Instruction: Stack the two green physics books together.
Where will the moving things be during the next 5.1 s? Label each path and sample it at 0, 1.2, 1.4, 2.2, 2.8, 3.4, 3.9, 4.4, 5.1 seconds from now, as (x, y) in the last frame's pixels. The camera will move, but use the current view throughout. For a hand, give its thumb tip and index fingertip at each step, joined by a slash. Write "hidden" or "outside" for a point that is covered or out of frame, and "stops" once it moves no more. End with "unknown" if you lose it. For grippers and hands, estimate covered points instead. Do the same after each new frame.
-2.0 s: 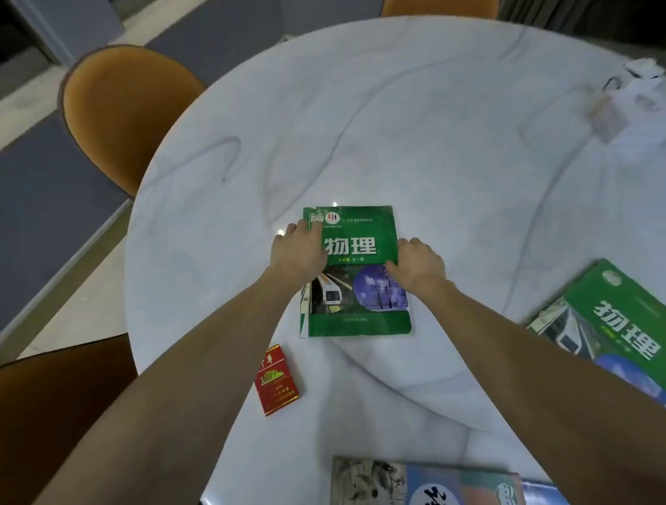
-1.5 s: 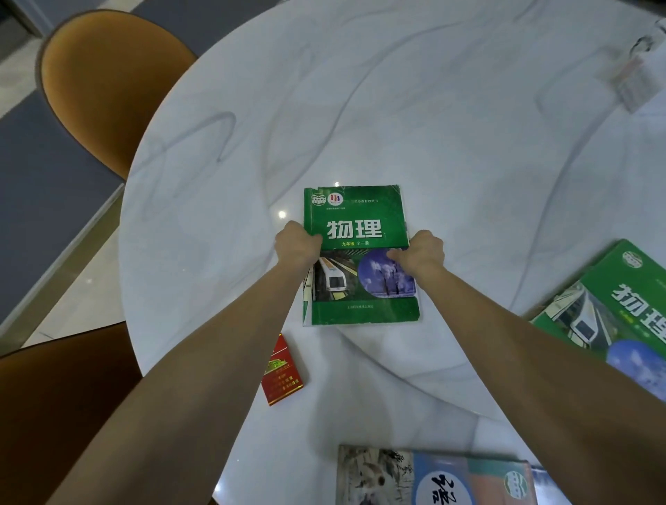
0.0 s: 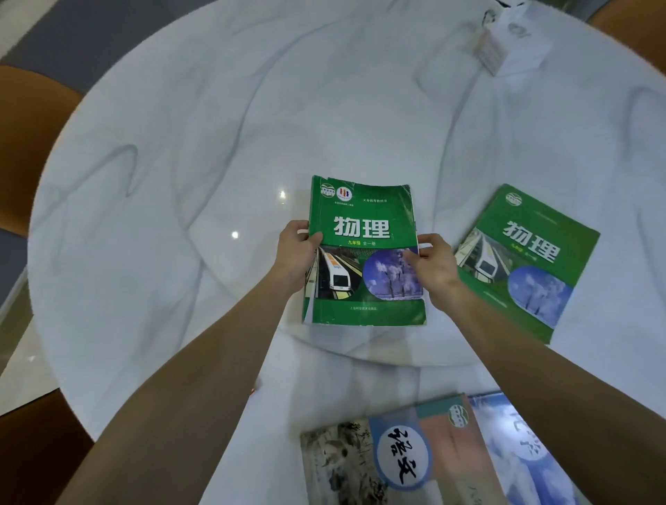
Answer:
worn green physics book with red seal: (363, 251) (374, 267) (376, 263) (376, 263) (376, 263) (376, 263) (376, 263) (376, 263) hidden
green physics book: (521, 260) (521, 260) (521, 260) (516, 261) (509, 261) (516, 256) (511, 246) (412, 240) (380, 262)
left hand: (317, 236)/(313, 228) (331, 244)/(326, 240) (366, 241)/(359, 233) (474, 249)/(471, 230) (484, 237)/(467, 230) (484, 233)/(483, 226) (466, 228)/(463, 222) (360, 236)/(354, 230) (331, 261)/(331, 254)
right hand: (407, 251)/(416, 240) (422, 262)/(426, 265) (436, 257)/(438, 254) (563, 282)/(566, 278) (562, 286)/(570, 284) (554, 285)/(555, 287) (556, 271)/(563, 264) (463, 257)/(461, 241) (431, 268)/(420, 260)

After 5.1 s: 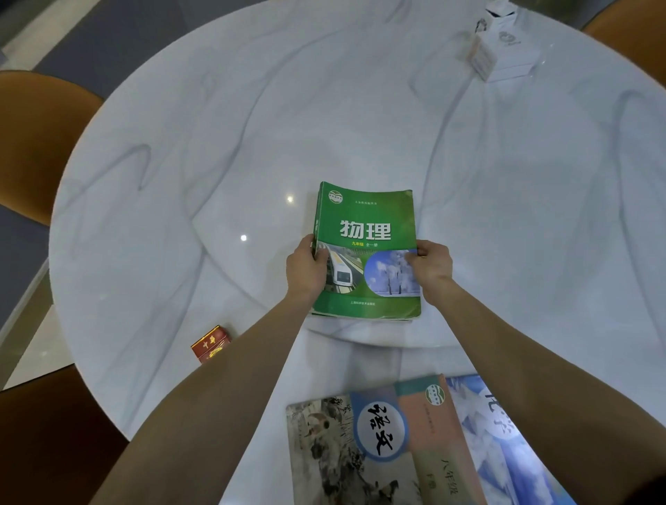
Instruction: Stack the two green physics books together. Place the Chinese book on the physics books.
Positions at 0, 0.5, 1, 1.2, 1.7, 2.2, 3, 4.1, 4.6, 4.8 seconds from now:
Chinese textbook with ink painting cover: (383, 456) (383, 456) (383, 456) (383, 456) (383, 456) (380, 450) (380, 456) (380, 390) (374, 291) (371, 263)
left hand: (320, 248)/(321, 242) (323, 255)/(314, 256) (323, 259)/(318, 250) (345, 276)/(346, 261) (386, 358)/(390, 339) (379, 403)/(386, 381) (382, 401)/(386, 396) (356, 335)/(358, 332) (322, 255)/(321, 256) (319, 235)/(316, 235)
right hand: (414, 258)/(405, 250) (410, 258)/(403, 254) (416, 264)/(418, 257) (420, 280)/(422, 274) (442, 374)/(445, 361) outside outside (428, 451)/(432, 464) (431, 298)/(425, 298) (420, 261)/(416, 262)

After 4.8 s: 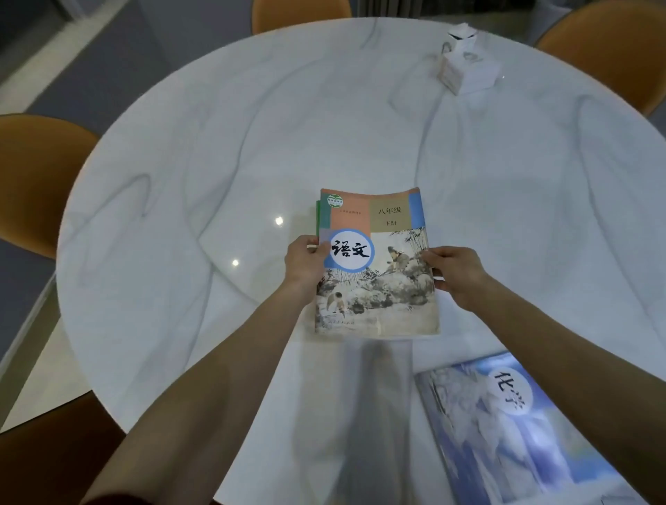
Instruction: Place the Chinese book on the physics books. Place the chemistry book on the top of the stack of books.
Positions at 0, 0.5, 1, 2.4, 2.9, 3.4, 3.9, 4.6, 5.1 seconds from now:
Chinese textbook with ink painting cover: (375, 262) (367, 248) (367, 254) (361, 256) stops
blue chemistry textbook: (512, 427) (512, 427) (512, 427) (512, 427) (512, 427) (525, 433) (531, 430) (507, 328) (411, 244)
left hand: (325, 240)/(321, 242) (323, 233)/(322, 238) (322, 242)/(319, 249) (445, 281)/(442, 272) (498, 350)/(495, 341) (493, 373)/(481, 352) (497, 368)/(508, 362) (447, 282)/(451, 277) (358, 231)/(358, 219)
right hand: (420, 255)/(416, 257) (408, 238)/(405, 240) (413, 248)/(416, 261) (511, 309)/(513, 307) (562, 426)/(565, 422) (541, 468)/(560, 485) (534, 472)/(556, 486) (556, 347)/(567, 340) (466, 244)/(464, 230)

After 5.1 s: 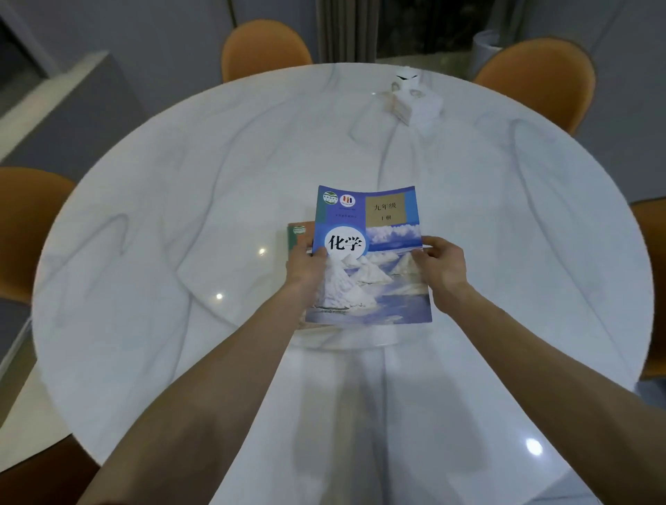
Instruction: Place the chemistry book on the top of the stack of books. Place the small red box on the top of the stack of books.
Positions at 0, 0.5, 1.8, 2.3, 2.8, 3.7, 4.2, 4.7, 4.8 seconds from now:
blue chemistry textbook: (368, 256) (338, 261) (335, 269) stops
small red box: (214, 383) (214, 383) (214, 383) (214, 383) (214, 383) (211, 376) (275, 286) (405, 262) (438, 262)
left hand: (322, 249)/(322, 238) (293, 262)/(294, 256) (289, 273)/(285, 271) (246, 311)/(242, 304) (205, 376)/(189, 356) (231, 393)/(205, 357) (291, 306)/(268, 261) (424, 285)/(402, 239) (452, 285)/(431, 241)
right hand: (418, 252)/(415, 240) (375, 249)/(374, 241) (374, 258)/(379, 254) (297, 277)/(296, 270) (232, 341)/(233, 334) (223, 368)/(223, 356) (287, 282)/(286, 269) (424, 261)/(421, 249) (455, 262)/(449, 252)

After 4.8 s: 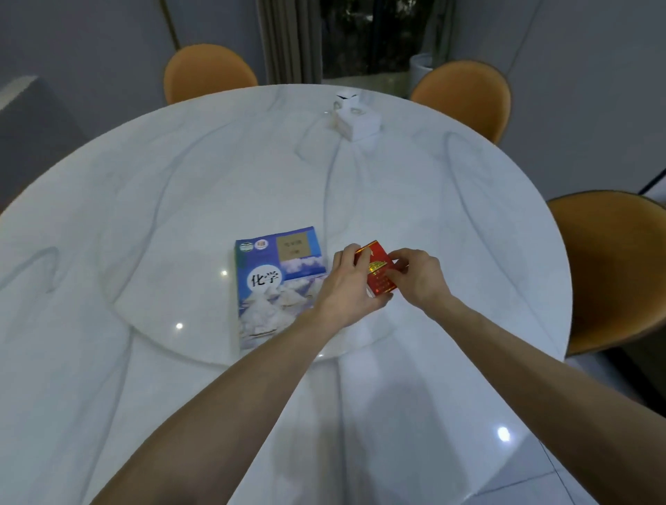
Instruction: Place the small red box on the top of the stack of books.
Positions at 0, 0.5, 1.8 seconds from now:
small red box: (376, 269) (473, 262) (499, 260)
left hand: (390, 289)/(369, 249) (482, 284)/(462, 244) (509, 282)/(489, 249)
right hand: (392, 267)/(387, 258) (487, 264)/(477, 256) (508, 265)/(503, 263)

